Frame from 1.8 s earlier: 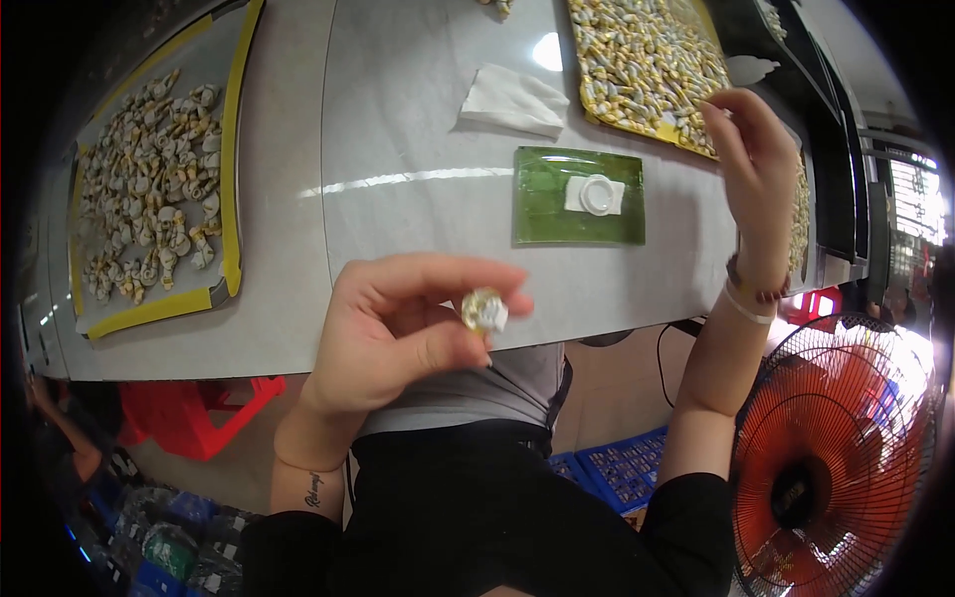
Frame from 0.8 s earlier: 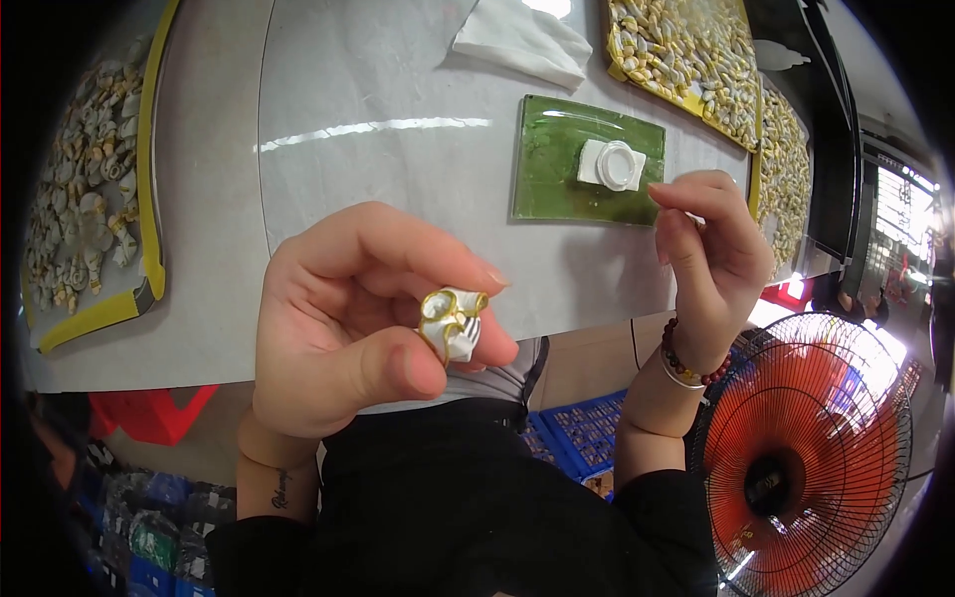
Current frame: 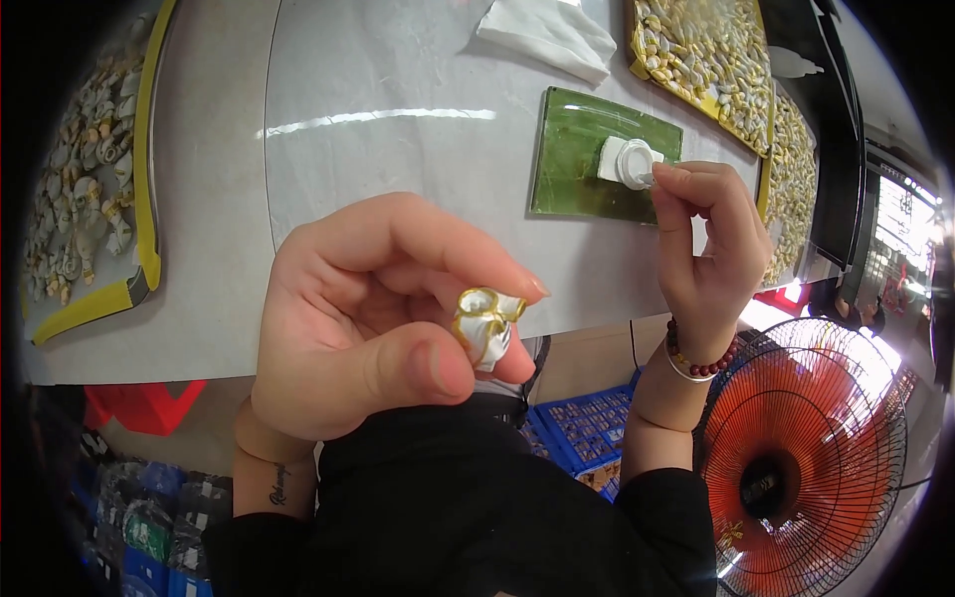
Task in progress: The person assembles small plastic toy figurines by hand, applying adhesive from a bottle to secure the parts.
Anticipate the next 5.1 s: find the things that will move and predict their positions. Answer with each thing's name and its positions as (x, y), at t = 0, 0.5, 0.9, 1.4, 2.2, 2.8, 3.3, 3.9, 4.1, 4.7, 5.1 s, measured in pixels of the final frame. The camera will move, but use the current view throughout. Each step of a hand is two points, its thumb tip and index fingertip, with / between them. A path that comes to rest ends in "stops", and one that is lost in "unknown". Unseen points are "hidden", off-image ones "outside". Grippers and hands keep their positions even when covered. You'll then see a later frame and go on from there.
white and gold figurine torso: (486, 325) (509, 352) (513, 346) (515, 345) (515, 334) (485, 341) (493, 368) (489, 334) (484, 329) (504, 325) (484, 308)
white figurine arm with gold cuff: (648, 179) (630, 341) (556, 358) (552, 352) (554, 316) (503, 292) (533, 338) (535, 303) (535, 298) (547, 301) (524, 287)
white figurine arm with gold cuff: hidden hidden hidden hidden hidden hidden (783, 241) (591, 362) (539, 348) (555, 332) (584, 315)
left hand: (475, 384)/(483, 266) (482, 369)/(506, 316) (511, 366)/(500, 319) (528, 365)/(495, 321) (518, 345)/(516, 314) (450, 330)/(518, 311) (443, 365)/(532, 340) (467, 362)/(503, 295) (466, 345)/(499, 290) (486, 363)/(511, 303) (483, 344)/(475, 255)
right hand: (664, 186)/(669, 179) (650, 371)/(675, 307) (543, 413)/(607, 345) (535, 371)/(602, 340) (682, 352)/(732, 278) (780, 218)/(781, 212) (800, 272)/(799, 248) (596, 371)/(646, 367) (536, 357)/(588, 351) (581, 337)/(612, 295) (630, 300)/(632, 271)

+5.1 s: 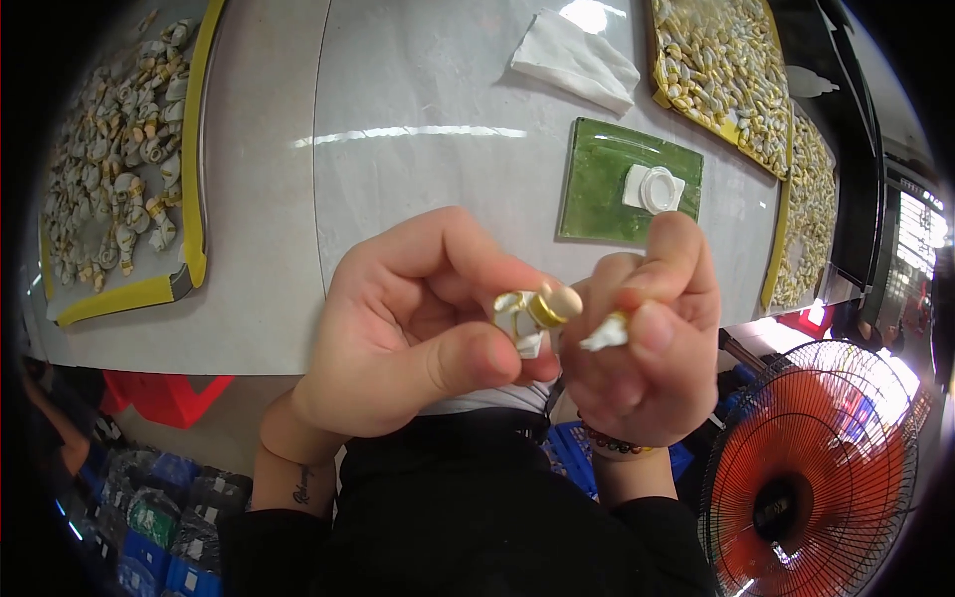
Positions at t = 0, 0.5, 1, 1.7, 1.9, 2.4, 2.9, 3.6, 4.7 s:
white and gold figurine torso: (518, 324) (521, 333) (519, 338) (516, 330) (527, 335) (539, 335) (522, 339) (525, 343) (539, 367)
white figurine arm with gold cuff: (554, 306) (550, 298) (554, 313) (551, 297) (561, 302) (571, 301) (534, 321) (541, 333) (580, 372)
white figurine arm with gold cuff: (606, 333) (644, 358) (572, 352) (562, 344) (569, 352) (761, 329) (692, 208) (681, 204) (601, 401)
left hand: (517, 354)/(510, 275) (483, 340)/(528, 295) (498, 347)/(525, 307) (496, 340)/(529, 304) (506, 347)/(526, 308) (523, 336)/(545, 308) (514, 354)/(531, 287) (510, 369)/(532, 286) (535, 422)/(522, 330)
right hand: (647, 320)/(650, 294) (665, 365)/(671, 303) (550, 340)/(606, 347) (518, 349)/(583, 353) (502, 362)/(576, 365) (717, 356)/(759, 317) (702, 221)/(715, 212) (682, 224)/(695, 217) (565, 395)/(633, 385)

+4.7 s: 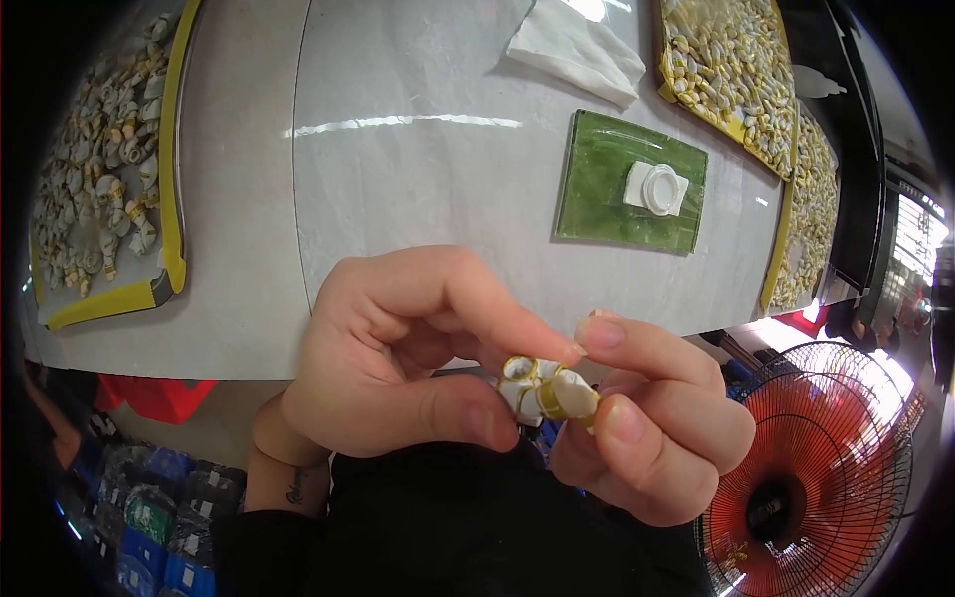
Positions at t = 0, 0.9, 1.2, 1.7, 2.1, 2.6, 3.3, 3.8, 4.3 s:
white and gold figurine torso: (524, 390) (537, 439) (537, 451) (526, 460) (537, 460) (545, 432) (533, 426) stops
white figurine arm with gold cuff: (569, 396) (575, 454) (575, 463) (562, 477) (567, 483) (531, 501) (535, 493) stops
white figurine arm with gold cuff: (591, 422) (577, 428) (576, 438) (567, 451) (581, 459) (565, 479) (560, 463) stops
left hand: (515, 459)/(508, 343) (546, 440)/(548, 402) (546, 435)/(553, 408) (531, 440)/(543, 415) (540, 440)/(545, 420) (545, 484)/(513, 432) (542, 452)/(519, 445) (539, 462)/(508, 448) (541, 462)/(508, 449)
right hand: (553, 412)/(625, 409) (551, 417)/(591, 415) (546, 408)/(576, 424) (530, 432)/(577, 431) (532, 451)/(578, 433) (533, 473)/(602, 455) (524, 435)/(566, 418) stops

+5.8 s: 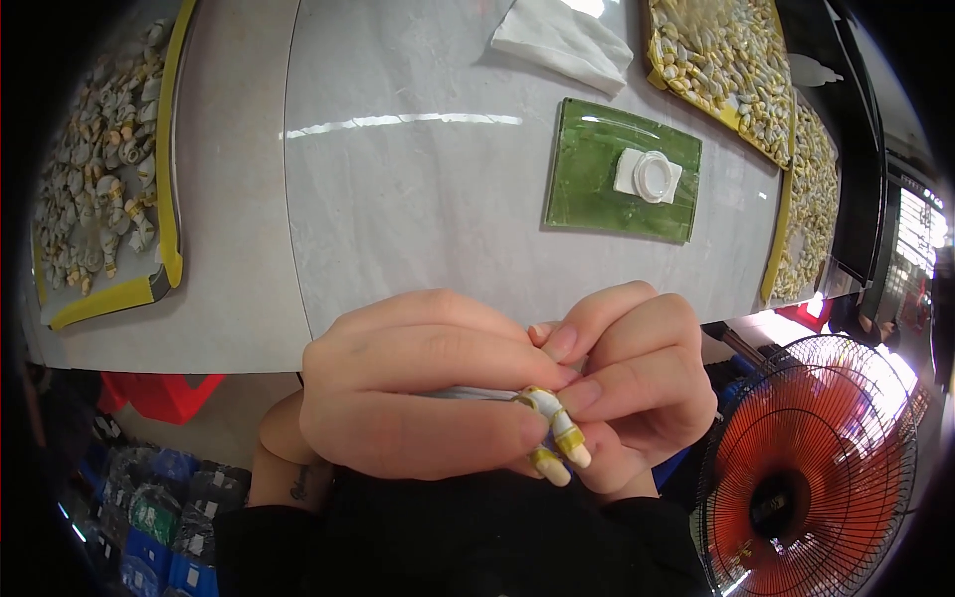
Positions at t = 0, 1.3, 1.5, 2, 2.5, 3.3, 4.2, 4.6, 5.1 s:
white and gold figurine torso: (528, 398) (504, 395) (486, 392) hidden hidden hidden hidden hidden hidden
white figurine arm with gold cuff: (566, 433) (553, 365) (533, 363) hidden hidden hidden hidden hidden hidden
white and gold figurine torso: hidden hidden hidden hidden hidden (416, 360) (506, 314) (500, 323) (517, 336)
white figurine arm with gold cuff: hidden hidden hidden hidden hidden (703, 257) (665, 188) (647, 225) (573, 352)
left hand: (552, 468)/(519, 420) (546, 446)/(539, 346) (521, 435)/(498, 335) unknown
right hand: (537, 432)/(573, 397) (524, 377)/(533, 353) (537, 371)/(547, 352) (773, 188)/(785, 159) (733, 66)/(740, 71) (714, 275)/(721, 254) (689, 200)/(689, 192) (694, 225)/(703, 217) (610, 407)/(637, 330)

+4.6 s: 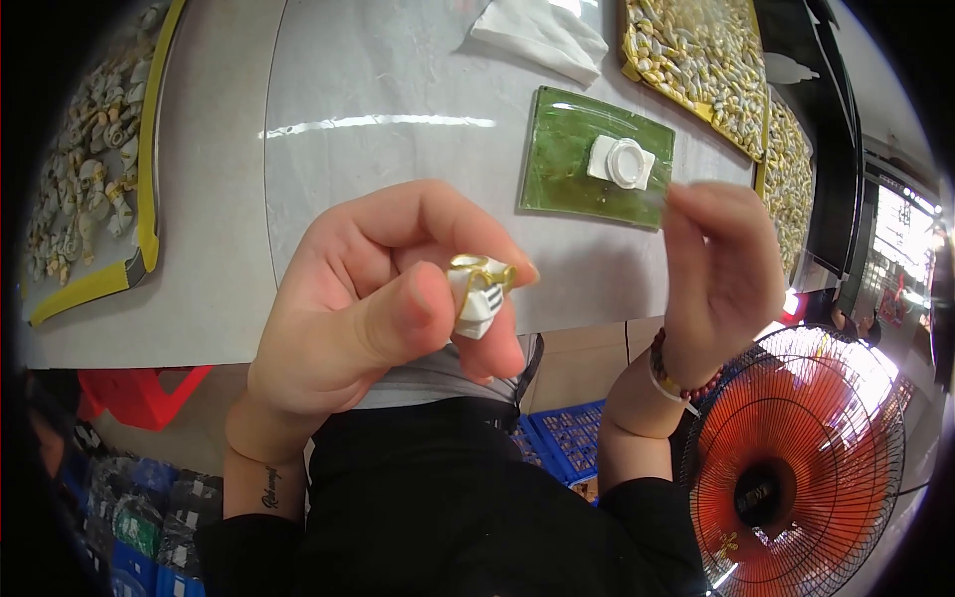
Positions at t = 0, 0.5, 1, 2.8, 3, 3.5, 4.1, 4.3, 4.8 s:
white and gold figurine torso: (477, 293) (496, 307) (501, 312) (479, 337) (514, 335) (524, 393) (474, 388) (473, 389) (483, 388)
white figurine arm with gold cuff: (625, 206) (555, 315) (545, 308) (509, 315) (549, 378) (543, 446) (478, 443) (480, 446) (500, 452)
white figurine arm with gold cuff: hidden hidden hidden hidden hidden hidden (793, 253) (745, 217) (659, 179)
left hand: (428, 295)/(496, 265) (465, 290)/(472, 294) (482, 295)/(470, 301) (454, 270)/(523, 307) (493, 370)/(538, 315) (521, 449)/(541, 370) (446, 452)/(501, 352) (443, 458)/(507, 355) (540, 400)/(494, 381)
right hand: (671, 211)/(680, 202) (597, 370)/(621, 293) (542, 338)/(579, 294) (806, 231)/(815, 225) (778, 236)/(783, 229) (774, 254)/(775, 249) (807, 257)/(804, 253) (750, 234)/(766, 218) (672, 199)/(679, 184)

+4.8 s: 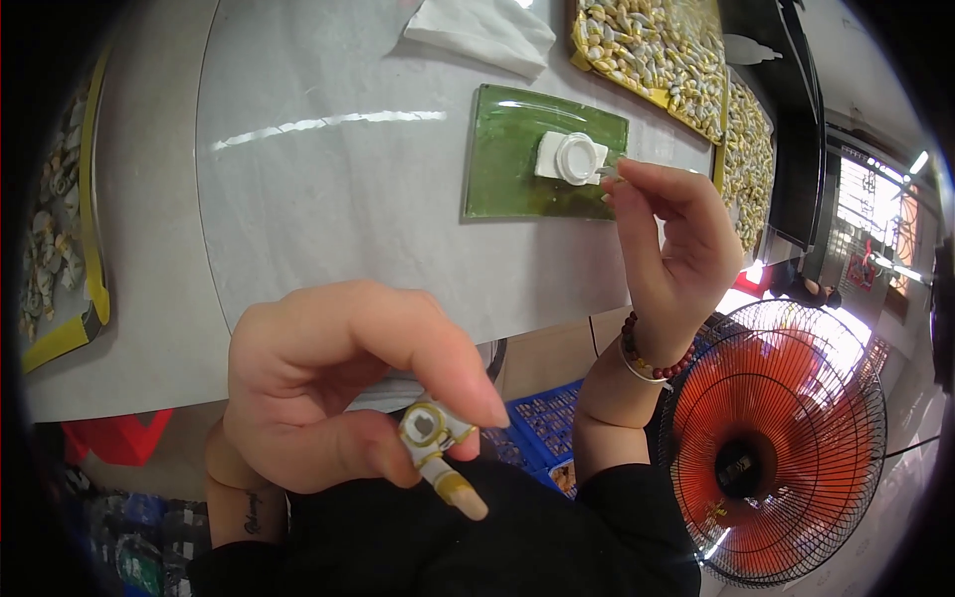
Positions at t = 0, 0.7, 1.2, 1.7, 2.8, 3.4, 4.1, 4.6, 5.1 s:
white and gold figurine torso: (430, 428) (437, 433) (425, 392) (450, 385) (454, 388) (483, 424) (491, 418) (482, 428) (483, 389)
white figurine arm with gold cuff: (455, 490) (467, 495) (469, 452) (483, 435) (492, 432) (520, 436) (535, 436) (521, 452) (516, 462)
white figurine arm with gold cuff: (607, 170) (591, 176) (641, 314) (531, 396) (515, 389) (527, 405) (549, 407) (541, 424) (531, 430)
left hand: (485, 441)/(443, 415) (441, 511)/(452, 407) (470, 448)/(428, 364) (476, 440)/(449, 345) (470, 457)/(464, 355) (509, 439)/(503, 368) (516, 445)/(499, 380) (512, 472)/(474, 384) (509, 460)/(459, 414)
right hand: (623, 189)/(629, 175) (617, 205)/(612, 183) (601, 330)/(657, 304) (483, 402)/(582, 409) (485, 405)/(541, 408) (507, 419)/(555, 407) (525, 430)/(550, 383) (504, 433)/(545, 397) (487, 446)/(534, 404)

